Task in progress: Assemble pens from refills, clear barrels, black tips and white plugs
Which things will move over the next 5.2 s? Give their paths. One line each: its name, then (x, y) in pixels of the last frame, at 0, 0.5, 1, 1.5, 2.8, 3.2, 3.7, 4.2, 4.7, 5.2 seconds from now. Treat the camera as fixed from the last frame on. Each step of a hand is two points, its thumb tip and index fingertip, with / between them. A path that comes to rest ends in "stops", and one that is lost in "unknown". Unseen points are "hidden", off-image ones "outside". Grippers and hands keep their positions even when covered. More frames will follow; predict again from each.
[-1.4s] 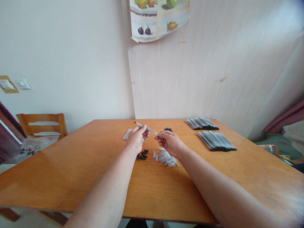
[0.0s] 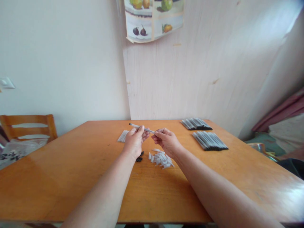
clear pen with black tip: (142, 129) (142, 128) (147, 128) (155, 133) (220, 133) (220, 138) stops
left hand: (145, 126)/(143, 129) (145, 128)/(144, 128) (151, 133)/(151, 129) (151, 136)/(154, 133) (147, 133)/(146, 128) (146, 133)/(144, 129) stops
right hand: (154, 132)/(157, 134) (152, 135)/(154, 137) (160, 129)/(158, 131) (160, 131)/(161, 137) (226, 136)/(224, 140) (226, 141)/(224, 145) (222, 144)/(222, 147) (225, 143)/(224, 148) (221, 146)/(221, 146) (226, 142)/(224, 147)

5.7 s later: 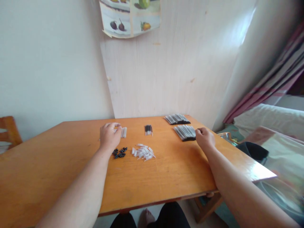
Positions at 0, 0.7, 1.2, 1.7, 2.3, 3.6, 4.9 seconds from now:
clear pen barrel: hidden hidden (125, 133) (125, 133) (122, 133) (132, 130) (126, 130)
left hand: (120, 127)/(120, 126) (100, 130)/(100, 129) (96, 129)/(95, 130) (95, 130)/(94, 130) (95, 129)/(94, 130) (99, 127)/(99, 127) (127, 131)/(129, 130)
right hand: (197, 131)/(196, 132) (171, 132)/(172, 134) (140, 136)/(141, 139) (127, 137)/(127, 138) (121, 135)/(124, 135) (134, 133)/(137, 136) (154, 135)/(157, 135)

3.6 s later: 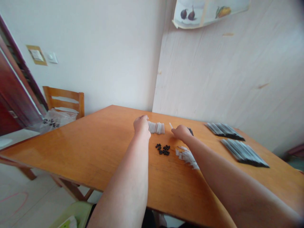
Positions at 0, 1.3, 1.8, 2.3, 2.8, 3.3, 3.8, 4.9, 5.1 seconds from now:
thin black ink refill: hidden (192, 133) (195, 134) (197, 125) (190, 123) (187, 127) (186, 129) hidden hidden
left hand: (148, 117)/(148, 116) (174, 127)/(175, 126) (174, 127)/(175, 127) (172, 127)/(173, 126) (168, 126)/(169, 126) (167, 127)/(170, 126) (172, 131)/(174, 131) (170, 126)/(170, 125) (170, 126)/(170, 126)
right hand: (174, 130)/(176, 134) (195, 139)/(197, 140) (200, 140)/(201, 141) (198, 131)/(197, 134) (205, 126)/(207, 126) (202, 129)/(204, 128) (202, 124)/(207, 127) (174, 145)/(171, 144) (173, 146)/(169, 145)

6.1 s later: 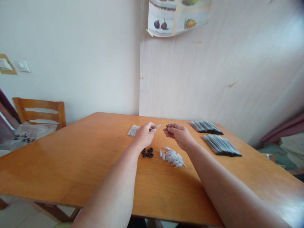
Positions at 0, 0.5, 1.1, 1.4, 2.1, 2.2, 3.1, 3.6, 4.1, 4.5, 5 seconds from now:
small black pen tip: (164, 129) (165, 127) (164, 128) (164, 129) (164, 130) (165, 130) (165, 127) (159, 117) hidden hidden hidden
left hand: (155, 130)/(155, 129) (157, 131)/(157, 130) (157, 132)/(158, 131) (158, 133)/(158, 132) (158, 133)/(159, 132) (159, 133)/(160, 133) (160, 132)/(160, 132) (160, 126)/(158, 126) (151, 121)/(149, 123) stops
right hand: (168, 129)/(167, 128) (166, 127)/(168, 128) (165, 128)/(167, 129) (165, 128)/(166, 129) (165, 129)/(166, 131) (165, 128)/(167, 132) (169, 124)/(168, 133) (157, 135)/(158, 136) (155, 137)/(157, 137) stops

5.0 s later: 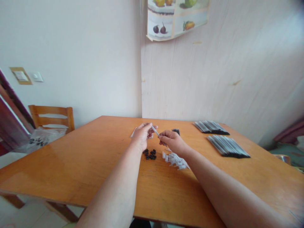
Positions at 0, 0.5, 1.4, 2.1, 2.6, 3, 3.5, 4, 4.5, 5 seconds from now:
clear pen barrel: (155, 130) (155, 130) (156, 129) (162, 128) (154, 126) (153, 125) (153, 127) stops
small black pen tip: hidden hidden hidden (155, 118) (145, 117) (143, 118) (142, 118) (143, 117) (143, 119) (144, 120)
small white pen plug: hidden hidden hidden hidden (169, 150) (168, 149) (165, 135) (163, 135) (164, 134) (165, 133)
left hand: (153, 124)/(151, 126) (151, 124)/(150, 124) (151, 123)/(150, 122) (156, 123)/(158, 123) (156, 125)/(156, 126) (154, 124)/(154, 126) (153, 123)/(152, 126) (154, 124)/(153, 126) (156, 124)/(155, 127) (158, 124)/(157, 127)
right hand: (159, 137)/(161, 141) (159, 135)/(162, 138) (162, 135)/(161, 141) (166, 132)/(163, 137) (169, 144)/(171, 145) (170, 149)/(171, 149) (166, 138)/(166, 138) (164, 136)/(163, 138) (163, 136)/(164, 137) (164, 134)/(165, 136)

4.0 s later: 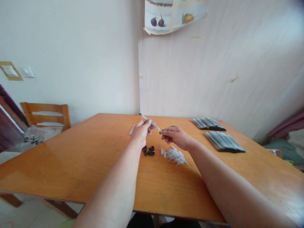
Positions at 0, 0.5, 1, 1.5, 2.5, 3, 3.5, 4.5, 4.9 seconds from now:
clear pen barrel: (151, 123) (152, 124) (153, 123) (153, 122) (240, 137) (240, 140) (235, 139) hidden hidden
left hand: (152, 120)/(151, 122) (154, 121)/(153, 124) (156, 121)/(155, 124) (157, 121)/(157, 123) (177, 133)/(174, 128) (168, 136)/(166, 133) (166, 136)/(165, 134) (138, 151)/(138, 147) (137, 155)/(138, 150)
right hand: (163, 133)/(161, 135) (161, 133)/(163, 134) (162, 130)/(163, 132) (163, 128)/(164, 131) (246, 141)/(245, 146) (249, 146)/(246, 149) (243, 147)/(241, 150) (240, 168)/(238, 172) (240, 167)/(238, 170)

